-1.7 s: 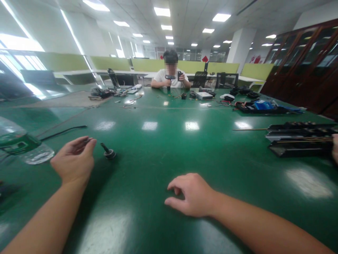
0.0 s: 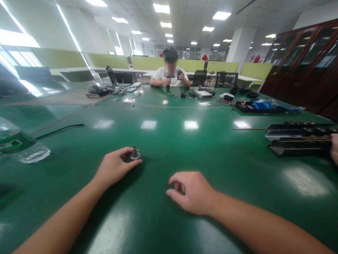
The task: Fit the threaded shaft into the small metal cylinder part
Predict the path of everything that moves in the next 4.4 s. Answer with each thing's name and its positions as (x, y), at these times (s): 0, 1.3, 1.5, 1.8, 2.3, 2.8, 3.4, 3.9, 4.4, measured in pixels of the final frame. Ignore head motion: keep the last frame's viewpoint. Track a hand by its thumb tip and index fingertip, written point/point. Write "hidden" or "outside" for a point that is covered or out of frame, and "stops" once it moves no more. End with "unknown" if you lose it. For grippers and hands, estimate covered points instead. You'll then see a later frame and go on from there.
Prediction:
small metal cylinder part with shaft: (135, 154) (162, 184) (161, 184) (161, 184) (161, 183) (160, 182) (159, 181) (158, 180) (157, 179)
dark threaded coil piece: (135, 150) (174, 183) (173, 183) (173, 183) (173, 182) (174, 182) (174, 181) stops
left hand: (141, 160)/(138, 155) (165, 189)/(164, 184) (164, 189)/(164, 184) (164, 190)/(164, 184) (163, 188)/(163, 184) (163, 187)/(162, 182) (162, 186)/(162, 181) (161, 185)/(161, 181) (159, 184)/(159, 179)
right hand: (170, 193)/(171, 185) (173, 190)/(171, 183) (173, 189)/(171, 185) (172, 190)/(171, 187) (172, 188)/(172, 186) (173, 187)/(172, 186) (173, 186)/(173, 185) stops

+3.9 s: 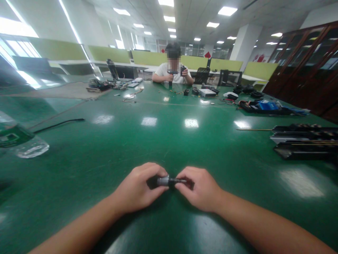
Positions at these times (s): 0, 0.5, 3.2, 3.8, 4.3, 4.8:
small metal cylinder part with shaft: (164, 181) (163, 180) (6, 223) (6, 223) (84, 200) (126, 187)
dark threaded coil piece: (179, 181) (179, 180) outside hidden hidden (127, 181)
right hand: (178, 186)/(178, 185) (179, 185)/(178, 184) (170, 211)/(166, 196) (170, 209)/(165, 196) (171, 209)/(165, 196) (179, 188)/(172, 178)

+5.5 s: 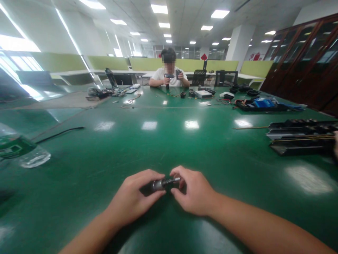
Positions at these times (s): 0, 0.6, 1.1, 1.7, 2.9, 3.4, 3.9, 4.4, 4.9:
dark threaded coil piece: (169, 182) (173, 185) (174, 186) (175, 188) (175, 186) stops
right hand: (175, 192)/(172, 179) (174, 192)/(170, 185) (172, 194)/(169, 187) (172, 194)/(171, 190) (173, 192)/(172, 190) (172, 193)/(173, 190) stops

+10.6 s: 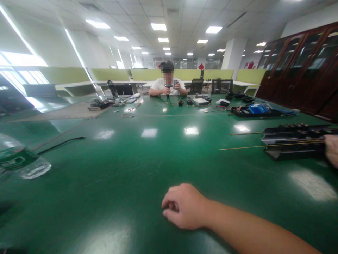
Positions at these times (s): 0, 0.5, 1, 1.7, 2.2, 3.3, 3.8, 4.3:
right hand: (165, 215)/(164, 212) (166, 215)/(164, 212) (165, 213)/(164, 210) (174, 198)/(168, 183) (173, 197)/(168, 191) (170, 198)/(167, 191) (170, 195)/(169, 194) (171, 197)/(169, 195)

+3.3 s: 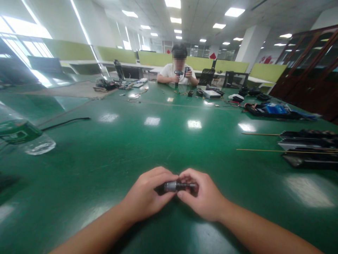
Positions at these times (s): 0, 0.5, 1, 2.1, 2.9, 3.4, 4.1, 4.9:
small metal cylinder part with shaft: (171, 186) (171, 187) (171, 187) (170, 186) (170, 186) (169, 185) (168, 184) (166, 180)
left hand: (175, 190)/(180, 182) (175, 191)/(180, 183) (176, 191)/(180, 183) (175, 189)/(179, 182) (173, 189)/(178, 182) (173, 188)/(178, 181) (171, 186)/(176, 179) (168, 185)/(173, 176)
right hand: (181, 194)/(178, 185) (180, 191)/(179, 189) (181, 192)/(180, 190) (182, 192)/(182, 190) (181, 194)/(182, 190) (181, 191)/(183, 190) (183, 190)/(183, 188) (183, 188)/(184, 187)

